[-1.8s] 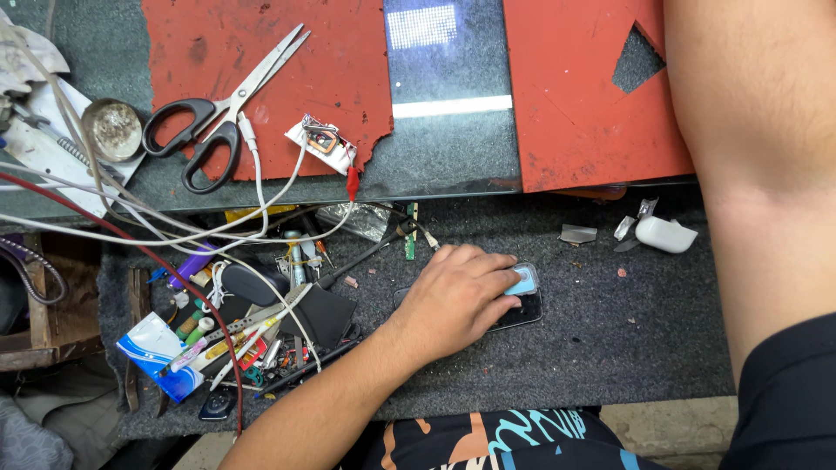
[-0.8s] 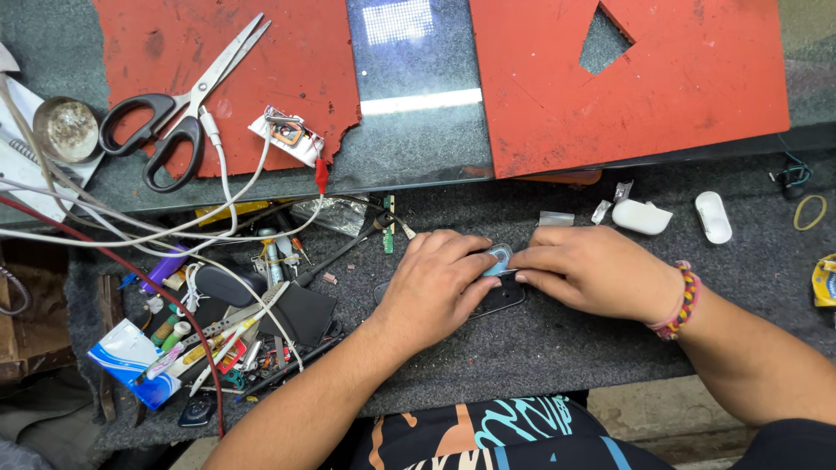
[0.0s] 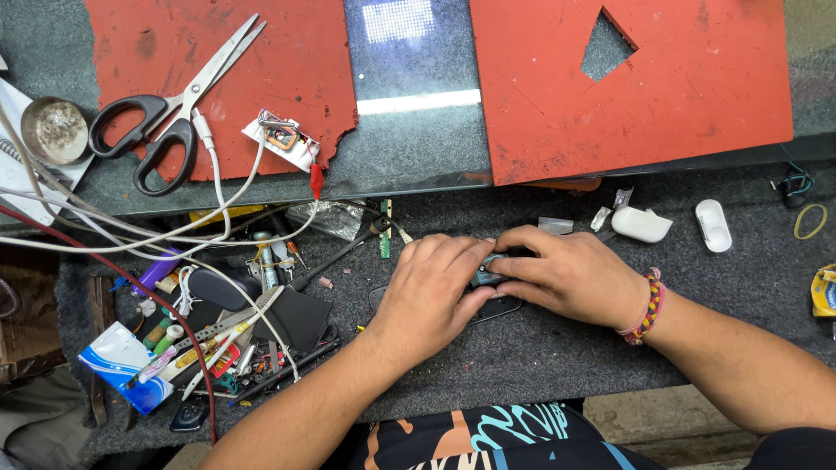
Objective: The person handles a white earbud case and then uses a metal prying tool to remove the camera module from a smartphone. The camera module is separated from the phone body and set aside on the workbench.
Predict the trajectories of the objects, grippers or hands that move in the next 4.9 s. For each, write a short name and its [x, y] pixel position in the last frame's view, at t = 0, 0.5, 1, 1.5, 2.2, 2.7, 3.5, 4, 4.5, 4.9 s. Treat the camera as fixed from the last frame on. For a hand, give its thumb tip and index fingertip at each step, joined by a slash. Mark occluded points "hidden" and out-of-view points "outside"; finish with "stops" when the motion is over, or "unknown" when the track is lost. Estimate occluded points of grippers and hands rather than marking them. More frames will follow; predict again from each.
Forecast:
black smartphone frame: [473, 303] [471, 314] [467, 350] [469, 346] [470, 320] [503, 319] [502, 319] [499, 323] [493, 329] [494, 329]
blue-grey phone camera module: [489, 270] [495, 275] [492, 302] [494, 303] [495, 263] [498, 258] [505, 273] [505, 265] [497, 273] [490, 264]
thin metal prying tool: [508, 284] [505, 288] [518, 322] [517, 320] [514, 287] [522, 276] [537, 294] [526, 280] [512, 297] [501, 283]
left hand: [488, 298]/[491, 243] [493, 299]/[477, 246] [491, 324]/[498, 311] [495, 328]/[501, 311] [491, 296]/[497, 275] [493, 291]/[500, 282] [495, 313]/[498, 299] [496, 309]/[498, 285] [494, 318]/[506, 296] [489, 302]/[490, 285]
right hand: [505, 295]/[498, 269] [530, 288]/[506, 271] [535, 309]/[512, 294] [534, 308]/[516, 291] [523, 278]/[509, 262] [505, 288]/[503, 238] [513, 304]/[506, 250] [507, 294]/[508, 236] [505, 295]/[498, 244] [497, 291]/[485, 241]

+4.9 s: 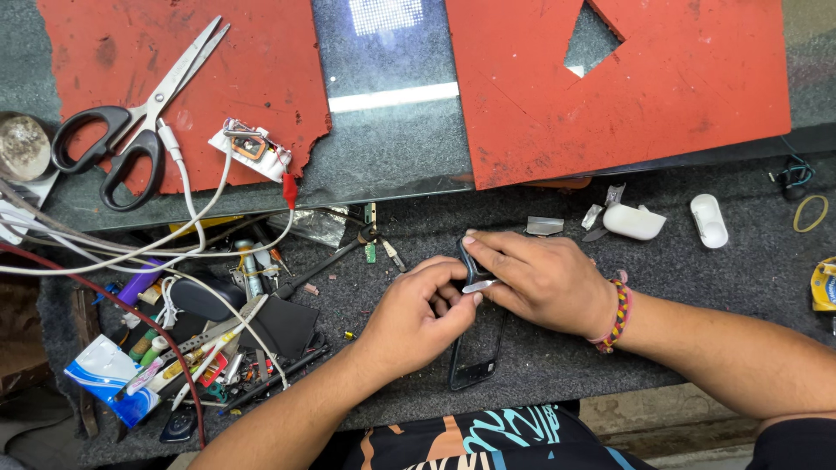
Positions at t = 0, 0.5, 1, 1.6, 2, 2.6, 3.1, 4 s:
black smartphone frame: [477, 332] [470, 313] [462, 316] [462, 323] [465, 325] [462, 337] stops
blue-grey phone camera module: [472, 265] [463, 247] [476, 256] [474, 265] [486, 273] [485, 295] [482, 306] [482, 297]
thin metal prying tool: [483, 285] [475, 284] [502, 268] [493, 279] [499, 273] [498, 302] [493, 314] [499, 302]
left hand: [472, 304]/[474, 285] [459, 279]/[466, 238] [468, 292]/[475, 252] [470, 287]/[480, 252] [479, 310]/[481, 250] [490, 337]/[491, 285] [484, 338]/[489, 300] [480, 331]/[481, 286]
right hand: [481, 291]/[466, 241] [484, 285]/[469, 244] [483, 285]/[484, 228] [487, 295]/[474, 234] [495, 297]/[486, 247] [495, 324]/[493, 270] [491, 335]/[495, 283] [491, 329]/[496, 276]

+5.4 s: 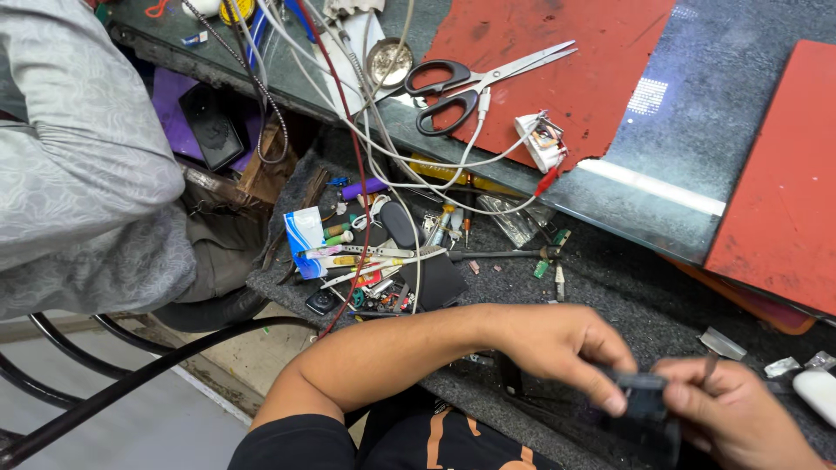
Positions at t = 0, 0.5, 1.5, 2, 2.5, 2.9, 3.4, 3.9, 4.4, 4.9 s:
black smartphone frame: [588, 402] [615, 406] [605, 412] [609, 412] [609, 412] [607, 409] [603, 411] [602, 413] [629, 399] [651, 389]
blue-grey phone camera module: [640, 394] [658, 398] [657, 398] [658, 398] [657, 396] [657, 394] [653, 396] [653, 401] [682, 388] [696, 380]
thin metal prying tool: [708, 371] [725, 384] [702, 406] [711, 399] [711, 394] [711, 391] [706, 394] [707, 391] [732, 383] [750, 378]
left hand: [612, 411]/[622, 404] [635, 410]/[644, 406] [642, 408]/[652, 397] [639, 412]/[643, 408] [640, 414]/[657, 400] [642, 411]/[657, 396] [643, 410]/[647, 401] [640, 417]/[641, 409] [643, 378]/[653, 353] [648, 432]/[685, 363]
right hand: [664, 389]/[650, 387] [685, 398]/[668, 397] [676, 410]/[678, 443] [680, 406]/[685, 431] [685, 400]/[680, 422] [683, 398]/[668, 410] [680, 400]/[676, 419] [679, 394]/[655, 391] [705, 384]/[685, 376] [711, 382]/[694, 364]

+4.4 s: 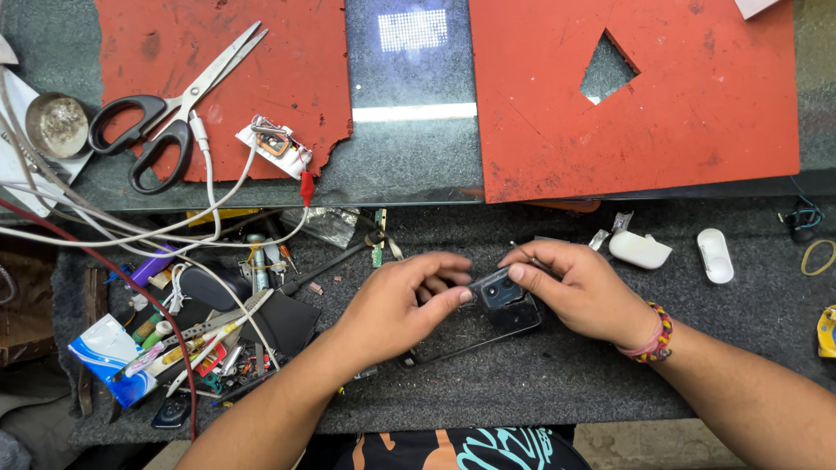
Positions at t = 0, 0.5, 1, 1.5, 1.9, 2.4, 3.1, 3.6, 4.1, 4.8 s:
black smartphone frame: [468, 322] [477, 306] [468, 337] [462, 348] [461, 355] [464, 357] [463, 359] [461, 369] [460, 365] [465, 389]
blue-grey phone camera module: [500, 289] [504, 277] [496, 302] [491, 317] [492, 328] [491, 333] [493, 334] [489, 321] [497, 322] [511, 336]
thin metal prying tool: [533, 260] [542, 249] [545, 292] [512, 308] [503, 337] [503, 345] [506, 344] [506, 324] [520, 332] [548, 347]
left hand: [465, 302]/[467, 273] [484, 348]/[483, 273] [480, 331]/[479, 289] [478, 342]/[486, 307] [475, 355]/[485, 314] [477, 355]/[485, 317] [479, 355]/[482, 318] [469, 337]/[478, 313] [472, 332]/[486, 333] [481, 345]/[492, 346]
right hand: [515, 273]/[503, 273] [518, 269]/[505, 259] [513, 328]/[491, 280] [511, 341]/[485, 292] [507, 355]/[493, 310] [505, 358]/[491, 310] [505, 358]/[507, 319] [498, 338]/[505, 308] [515, 332]/[507, 303] [526, 353]/[516, 323]

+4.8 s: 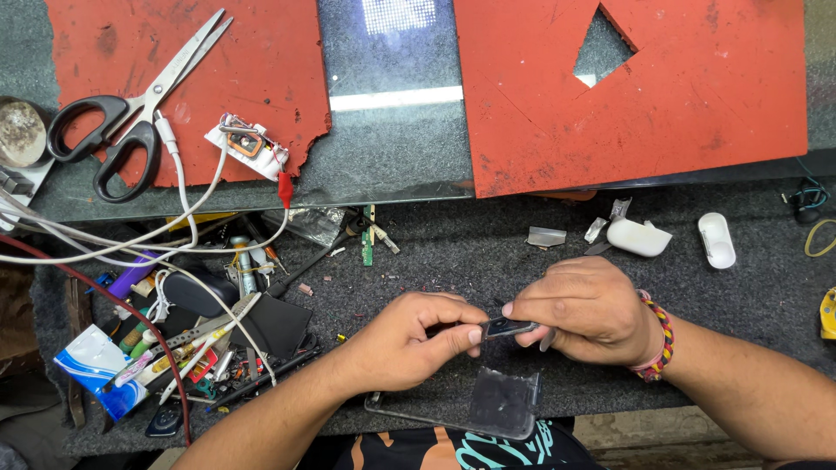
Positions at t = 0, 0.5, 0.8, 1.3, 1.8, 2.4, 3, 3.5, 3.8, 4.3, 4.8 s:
black smartphone frame: [462, 384] [464, 379] [463, 399] [465, 392] [462, 365] [462, 352] [464, 333] [458, 328] stops
blue-grey phone camera module: [508, 328] [515, 329] [512, 342] [506, 316] [506, 290] [506, 294] [496, 297] [488, 300] [478, 311] [486, 306] [485, 310]
thin metal prying tool: [547, 339] [504, 306] [503, 306] [530, 273] hidden hidden hidden hidden [532, 341] [523, 317] [519, 326]
left hand: [478, 337]/[489, 337] [486, 350]/[498, 351] [489, 371]/[501, 374] [486, 359]/[488, 359] [476, 323]/[482, 321] [465, 314]/[466, 295] [479, 320]/[473, 300] [475, 319]/[472, 302] [463, 303]/[476, 285] [475, 318]/[470, 309] [475, 319]/[483, 306]
right hand: [525, 346]/[513, 315] [527, 330]/[518, 317] [529, 326]/[518, 329] [513, 300]/[493, 294] [507, 319]/[495, 262] [504, 305]/[534, 313] [503, 314]/[501, 311] [511, 305]/[499, 289] [526, 312]/[498, 309] [501, 331]/[515, 307] [502, 338]/[502, 314]

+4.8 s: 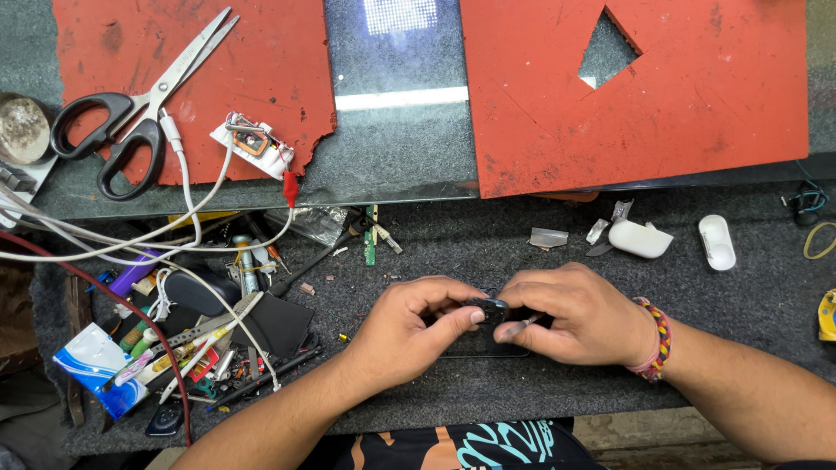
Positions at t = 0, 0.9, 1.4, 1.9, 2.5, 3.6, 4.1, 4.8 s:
blue-grey phone camera module: [487, 311] [493, 315] [504, 352] [509, 335] [490, 311] [494, 318] [505, 326] [508, 353]
thin metal prying tool: [521, 326] [516, 323] [530, 367] [538, 347] [528, 319] hidden [547, 287] [540, 299]
left hand: [477, 319]/[485, 306] [488, 336]/[489, 321] [486, 368]/[498, 357] [487, 348]/[499, 326] [478, 322]/[477, 305] [488, 346]/[487, 335] [484, 347]/[491, 344] [480, 369]/[489, 364]
right hand: [504, 339]/[504, 315] [510, 330]/[511, 318] [523, 371]/[528, 361] [520, 340]/[508, 318] [519, 323]/[505, 309] [517, 314]/[505, 320] [526, 308]/[515, 325] [526, 327]/[524, 350]

